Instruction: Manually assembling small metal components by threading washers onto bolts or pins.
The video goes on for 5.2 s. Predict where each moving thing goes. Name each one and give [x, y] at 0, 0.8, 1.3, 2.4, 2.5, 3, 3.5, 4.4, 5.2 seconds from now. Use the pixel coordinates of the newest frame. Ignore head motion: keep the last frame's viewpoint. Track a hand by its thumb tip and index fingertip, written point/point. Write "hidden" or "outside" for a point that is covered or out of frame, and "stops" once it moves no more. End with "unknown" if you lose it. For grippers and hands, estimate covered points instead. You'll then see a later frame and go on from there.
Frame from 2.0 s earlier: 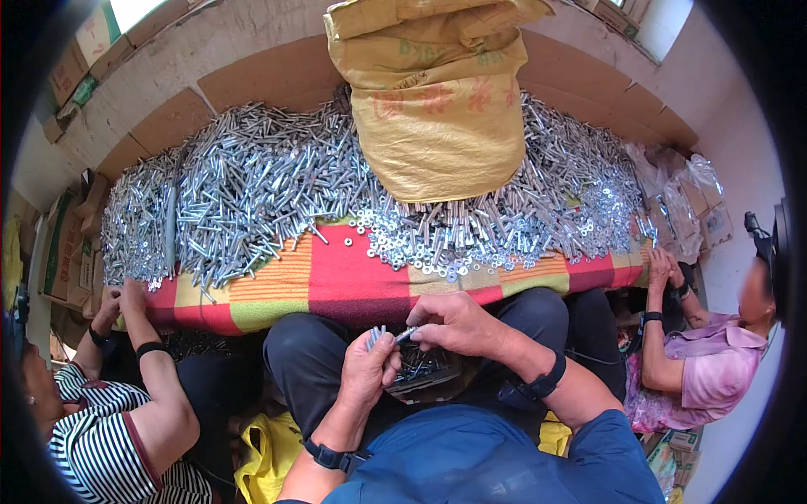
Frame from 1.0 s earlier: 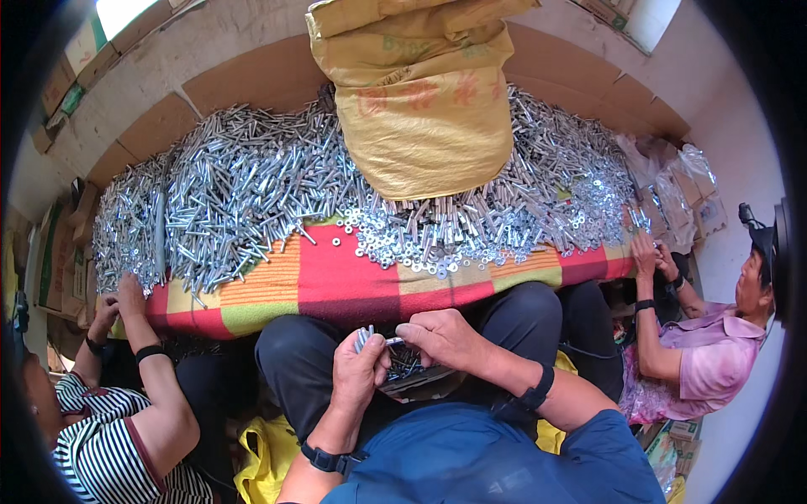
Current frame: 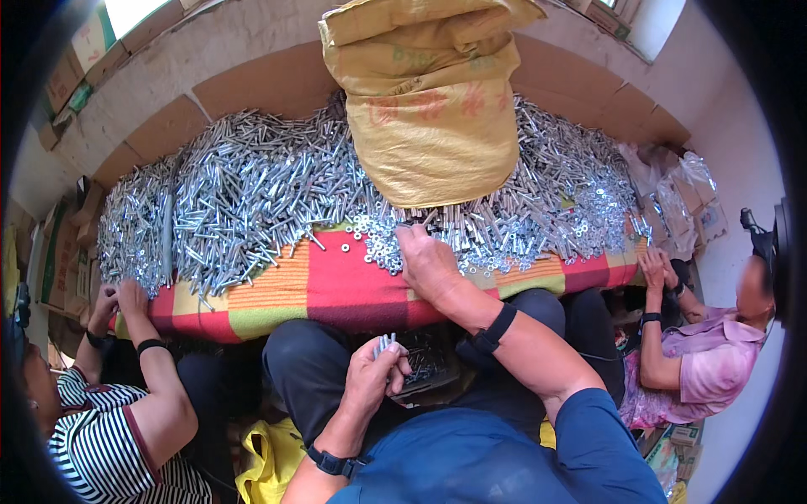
left hand: [394, 344]/[403, 353] [403, 347]/[407, 352] [396, 346]/[408, 355] [392, 342]/[400, 359] [391, 342]/[400, 360] [388, 340]/[397, 360] [391, 341]/[399, 361] [394, 344]/[400, 366] [377, 333]/[389, 353]
right hand: [408, 249]/[407, 243] [412, 319]/[410, 314] [430, 336]/[426, 332] [475, 273]/[479, 269] [478, 272]/[480, 270] [472, 286]/[472, 282] [425, 327]/[423, 327] [420, 335]/[420, 337] [425, 278]/[428, 271]

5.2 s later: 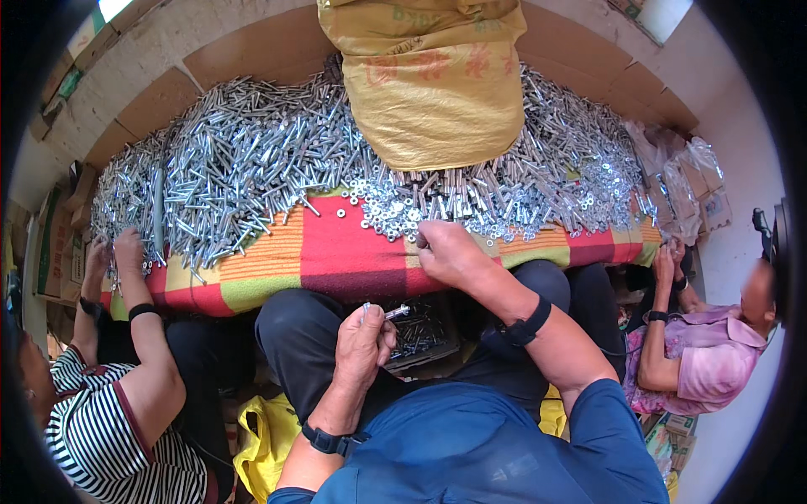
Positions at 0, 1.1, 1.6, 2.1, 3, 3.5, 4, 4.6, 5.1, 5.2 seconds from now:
bunch of silver bolts: [366, 310] [373, 307] [372, 312] [367, 315] [381, 317] [388, 320] [386, 320] [386, 322] [395, 332] [396, 330]
silver sleeved bolt: hidden hidden hidden hidden hidden hidden hidden [403, 312] [410, 322] [414, 326]
left hand: [373, 303]/[386, 325] [384, 299]/[395, 321] [384, 305]/[391, 326] [379, 306]/[389, 326] [389, 312]/[402, 329] [401, 320]/[408, 330] [401, 320]/[406, 330] [403, 320]/[407, 330] [415, 333]/[414, 342] [414, 334]/[416, 340]
right hand: [423, 245]/[427, 238] [416, 310]/[417, 302] [413, 324]/[419, 310] [413, 320]/[413, 310] [446, 227]/[454, 210] [452, 208]/[459, 199] [443, 205]/[451, 201] [418, 301]/[414, 301] [424, 308]/[421, 306] [429, 316]/[426, 311]

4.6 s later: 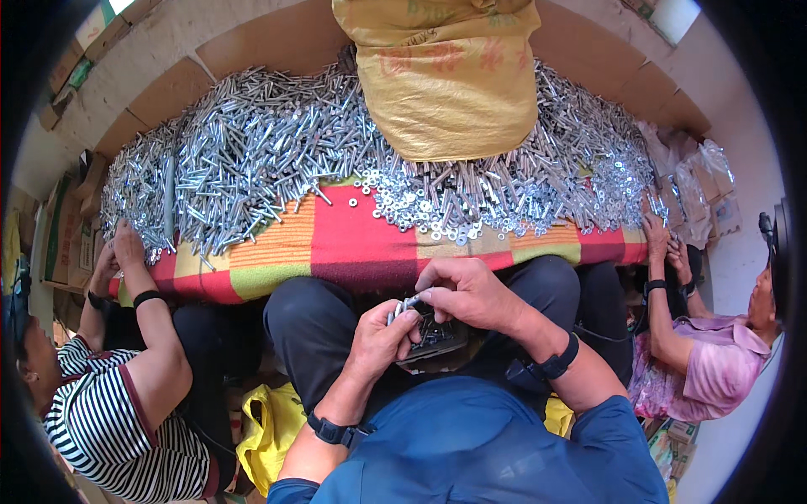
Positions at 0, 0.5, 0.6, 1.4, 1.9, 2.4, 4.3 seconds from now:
bunch of silver bolts: [395, 312] [404, 323] [404, 321] [393, 312] [391, 311] [390, 311] [375, 304]
silver sleeved bolt: [412, 302] [420, 313] [423, 318] [424, 310] [423, 309] [421, 306] [404, 297]
left hand: [412, 311]/[416, 321] [424, 325]/[422, 334] [422, 326]/[424, 332] [406, 310]/[412, 323] [406, 309]/[411, 323] [404, 307]/[410, 321] [387, 299]/[396, 313]
right hand: [428, 292]/[424, 292] [433, 300]/[431, 297] [439, 308]/[436, 303] [477, 237]/[476, 234] [478, 235]/[477, 232] [477, 240]/[477, 236] [419, 233]/[423, 230]

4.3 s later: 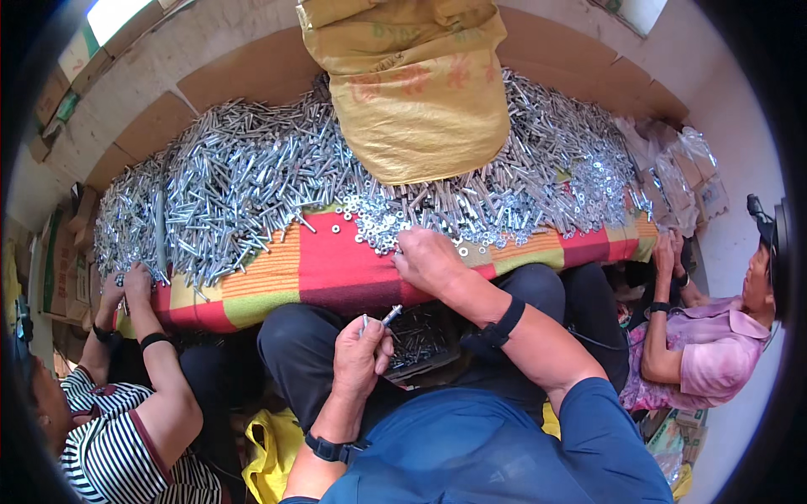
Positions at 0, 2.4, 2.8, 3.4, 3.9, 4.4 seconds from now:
silver sleeved bolt: [391, 316] [404, 323] stops
right hand: [402, 253]/[406, 249] [418, 322]/[416, 317] [417, 323]/[414, 315] [415, 316]/[417, 314] [415, 316]/[422, 314] [414, 320]/[419, 329]

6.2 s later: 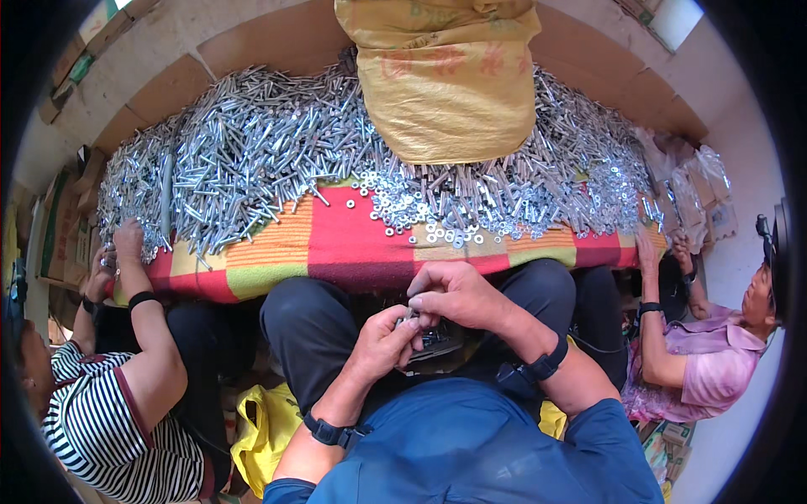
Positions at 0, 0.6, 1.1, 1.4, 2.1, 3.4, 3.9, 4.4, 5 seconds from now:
left hand: [418, 320]/[424, 323] [410, 317]/[419, 335] [406, 312]/[414, 331] [404, 311]/[413, 330] [402, 310]/[411, 329] [392, 308]/[403, 327] stops
right hand: [417, 296]/[414, 292] [430, 308]/[427, 305] [500, 240]/[506, 239] [495, 237]/[498, 237] [476, 242]/[476, 236] [426, 294]/[423, 296] [401, 238]/[403, 227] [418, 235]/[426, 231] [439, 244]/[443, 238]

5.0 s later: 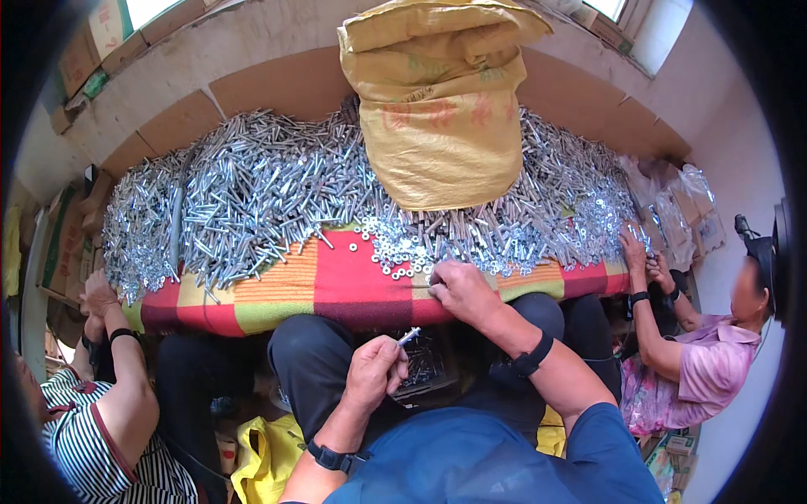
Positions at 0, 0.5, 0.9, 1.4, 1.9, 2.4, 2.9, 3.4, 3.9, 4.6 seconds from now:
silver sleeved bolt: [407, 336] [407, 337] [412, 338] [413, 341] [417, 343] [411, 346] [411, 349] [384, 345] hidden hidden
left hand: [392, 341]/[402, 357] [391, 340]/[403, 358] [394, 341]/[404, 359] [396, 342]/[404, 361] [400, 345]/[406, 364] [401, 345]/[404, 364] [403, 349]/[407, 365] [378, 341]/[389, 347] [319, 344]/[330, 345] [315, 349]/[330, 349]
right hand: [435, 284]/[438, 279] [447, 289]/[448, 286] [427, 331]/[423, 327] [427, 337]/[424, 334] [426, 343]/[428, 333] [428, 344]/[429, 343] [423, 346]/[423, 344] [424, 344]/[427, 333] [442, 330]/[442, 318] [524, 279]/[522, 279]

